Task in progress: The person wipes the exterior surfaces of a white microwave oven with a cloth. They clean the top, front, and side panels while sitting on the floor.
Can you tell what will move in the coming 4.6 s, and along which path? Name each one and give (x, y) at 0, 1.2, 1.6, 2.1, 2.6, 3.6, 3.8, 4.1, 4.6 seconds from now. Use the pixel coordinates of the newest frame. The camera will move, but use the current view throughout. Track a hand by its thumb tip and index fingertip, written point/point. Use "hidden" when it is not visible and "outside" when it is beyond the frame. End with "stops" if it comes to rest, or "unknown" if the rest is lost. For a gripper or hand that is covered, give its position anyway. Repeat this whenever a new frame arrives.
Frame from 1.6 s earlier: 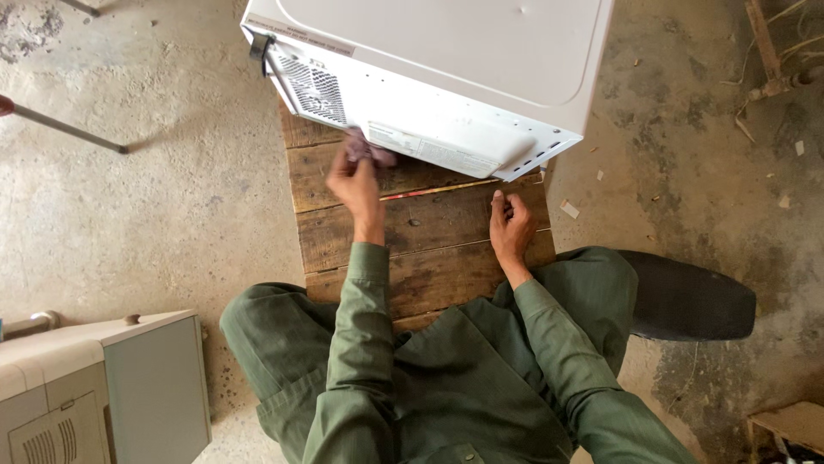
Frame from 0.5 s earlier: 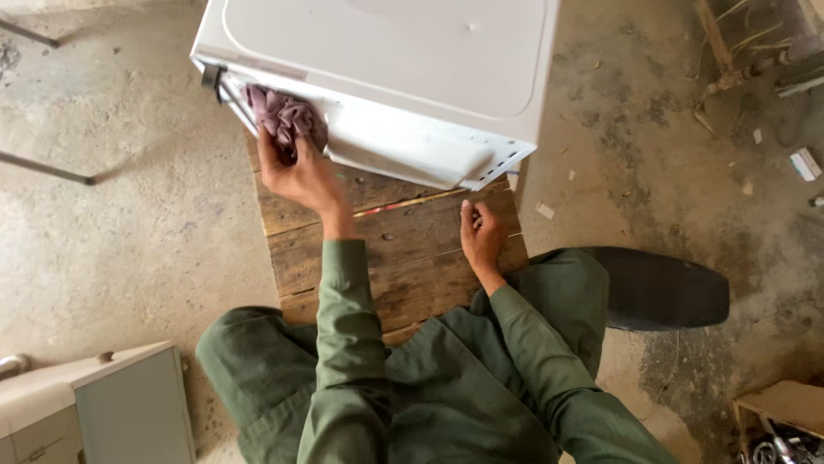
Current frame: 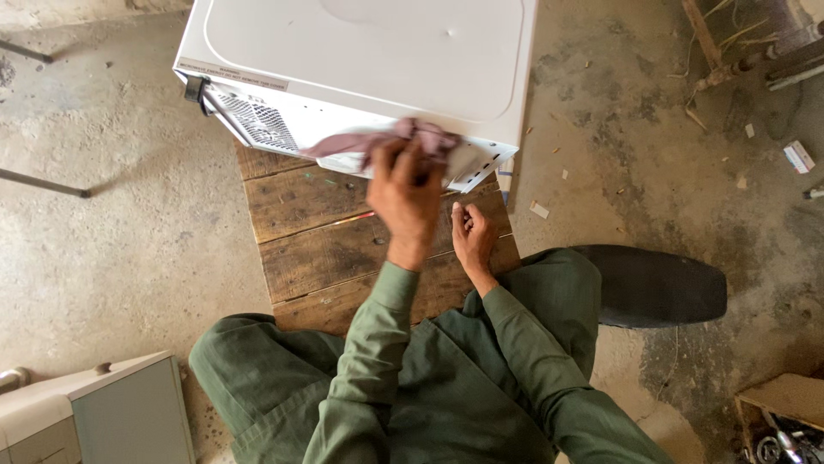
mauve cleaning cloth: (406, 140) (417, 148) (400, 144) (476, 165) (472, 175) (470, 177) (481, 162) (466, 174) (473, 168)
left hand: (433, 157)/(414, 144) (441, 160)/(427, 142) (429, 149)/(408, 136) (504, 176)/(484, 155) (497, 179)/(483, 166) (493, 178)/(482, 165) (508, 172)/(487, 160) (493, 177)/(483, 162) (504, 175)/(491, 158)
right hand: (456, 205)/(465, 225) (466, 208)/(490, 161) (466, 208)/(485, 163) (467, 209)/(476, 177) (465, 210)/(475, 182) (467, 202)/(481, 170) (468, 208)/(479, 171) (467, 198)/(480, 166) (462, 197)/(480, 175)

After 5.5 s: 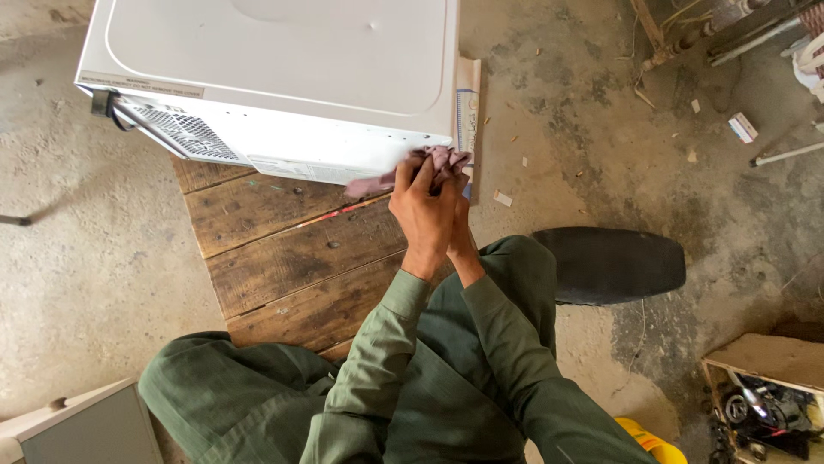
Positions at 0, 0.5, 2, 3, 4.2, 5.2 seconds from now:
mauve cleaning cloth: (427, 166) (428, 170) (248, 164) (183, 113) (340, 184) (412, 124)
left hand: (451, 173)/(438, 152) (451, 169)/(441, 159) (257, 175)/(244, 160) (212, 112)/(168, 109) (384, 190)/(348, 163) (425, 150)/(394, 127)
right hand: (420, 201)/(426, 183) (416, 201)/(430, 174) (425, 205)/(437, 159) (396, 197)/(434, 165) (420, 208)/(433, 167) (465, 179)/(442, 170)

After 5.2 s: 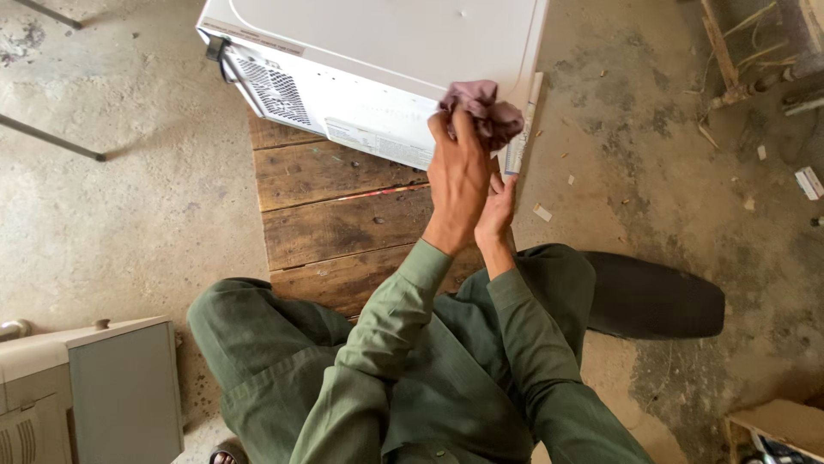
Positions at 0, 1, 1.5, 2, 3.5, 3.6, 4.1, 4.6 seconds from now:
mauve cleaning cloth: (480, 112) (430, 182) (316, 141) (370, 164) (368, 112) (404, 121) (408, 110) (402, 112)
left hand: (488, 140)/(462, 112) (431, 190)/(430, 179) (328, 150)/(324, 133) (361, 164)/(353, 146) (418, 138)/(386, 106) (446, 154)/(433, 121) (438, 128)/(436, 112) (438, 127)/(432, 125)
right hand: (514, 180)/(492, 168) (509, 181)/(480, 167) (505, 181)/(479, 167) (487, 186)/(482, 165) stops

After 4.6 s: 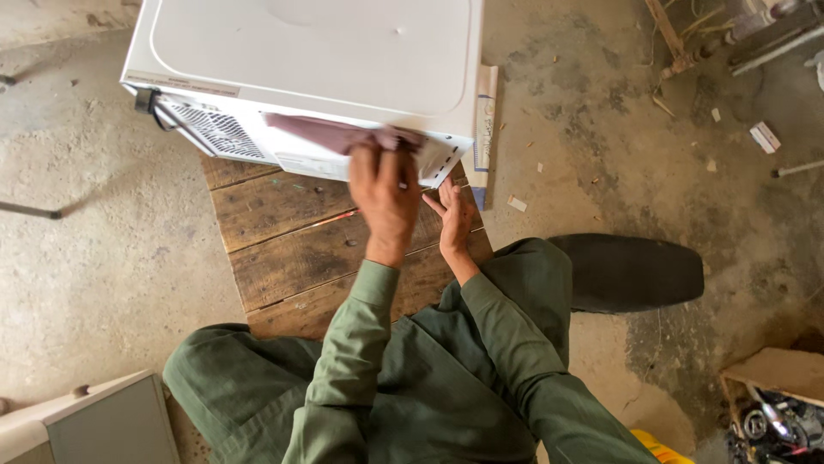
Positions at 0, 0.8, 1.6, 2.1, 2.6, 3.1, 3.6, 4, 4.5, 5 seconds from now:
white microwave oven: (306, 76) (306, 76) (306, 76) (306, 76) (306, 76) (336, 75) (362, 91) (348, 110) (335, 98) (335, 98)
mauve cleaning cloth: (360, 135) (416, 148) (449, 146) (407, 207) (507, 102) (503, 96) (532, 92) (559, 123) (299, 135) (208, 180)
left hand: (399, 145)/(392, 144) (449, 171)/(446, 157) (454, 179)/(456, 152) (399, 215)/(398, 204) (198, 164)/(174, 157) (165, 90)/(193, 96) (227, 196)/(212, 181) (251, 242)/(219, 213) (256, 237)/(242, 216) (256, 237)/(241, 220)
right hand: (457, 189)/(447, 174) (456, 187)/(445, 197) (461, 189)/(453, 177) (422, 229)/(426, 199) (500, 110)/(505, 85) (480, 103)/(481, 96) (517, 102)/(509, 90) (537, 111)/(539, 110) (306, 187)/(296, 147) (232, 209)/(205, 205)

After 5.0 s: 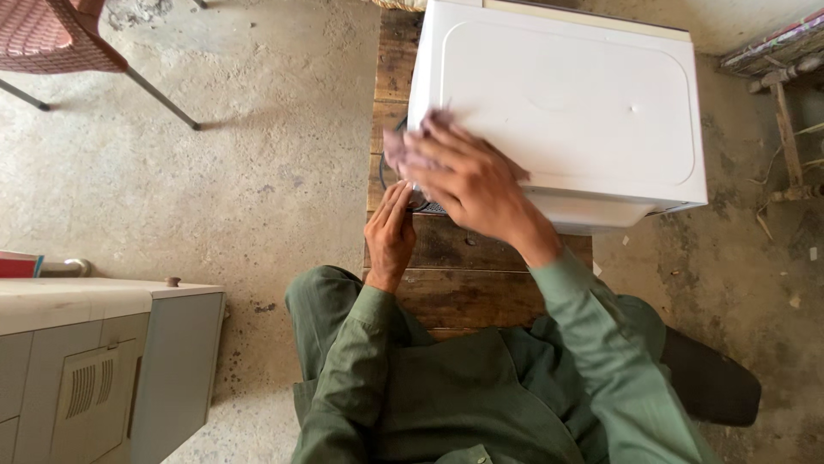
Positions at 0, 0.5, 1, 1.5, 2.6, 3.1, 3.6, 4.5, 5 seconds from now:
mauve cleaning cloth: (422, 142) (438, 126) (435, 29) (482, 104) (668, 142) (453, 94) (592, 157) (567, 167) (459, 177)
left hand: (409, 204)/(409, 184) (428, 211)/(407, 178) (422, 211)/(409, 182) (409, 208)/(400, 180) (401, 204)/(405, 170) (400, 201)/(404, 187) (407, 200)/(409, 167) stops
right hand: (428, 173)/(410, 161) (434, 182)/(426, 140) (410, 72)/(410, 57) (464, 142)/(458, 101) (638, 137)/(676, 122) (411, 141)/(449, 79) (557, 178)/(576, 152) (542, 181)/(553, 166) (433, 187)/(440, 175)

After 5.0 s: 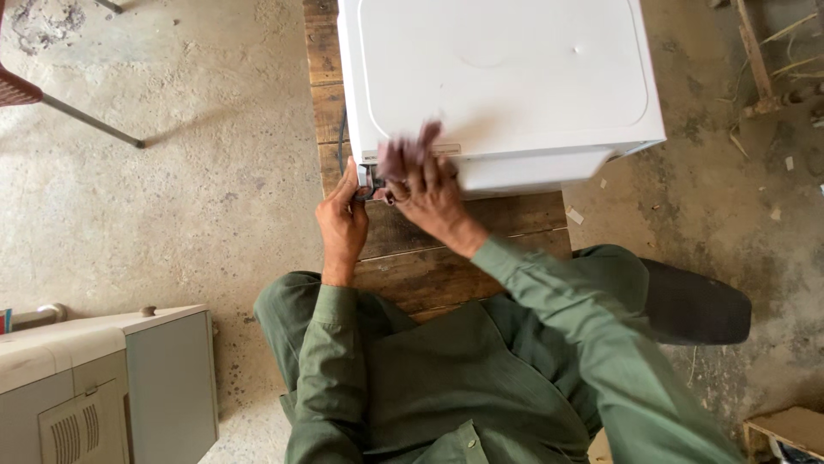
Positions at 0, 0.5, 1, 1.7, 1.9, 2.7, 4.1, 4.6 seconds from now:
mauve cleaning cloth: (409, 156) (409, 169) (399, 205) (439, 186) (429, 186) (431, 141) (379, 165) (388, 168)
left hand: (358, 189)/(355, 158) (354, 192)/(358, 156) (351, 197)/(355, 157) (352, 194)/(356, 154) (352, 193)/(356, 153) (334, 174)/(338, 144) (343, 177)/(343, 149) (344, 178)/(343, 151)
right hand: (387, 171)/(387, 158) (394, 205)/(394, 174) (399, 232)/(389, 210) (404, 194)/(406, 185) (403, 196)/(407, 191) (401, 171)/(408, 164) (351, 178)/(363, 171) (367, 179)/(376, 176)

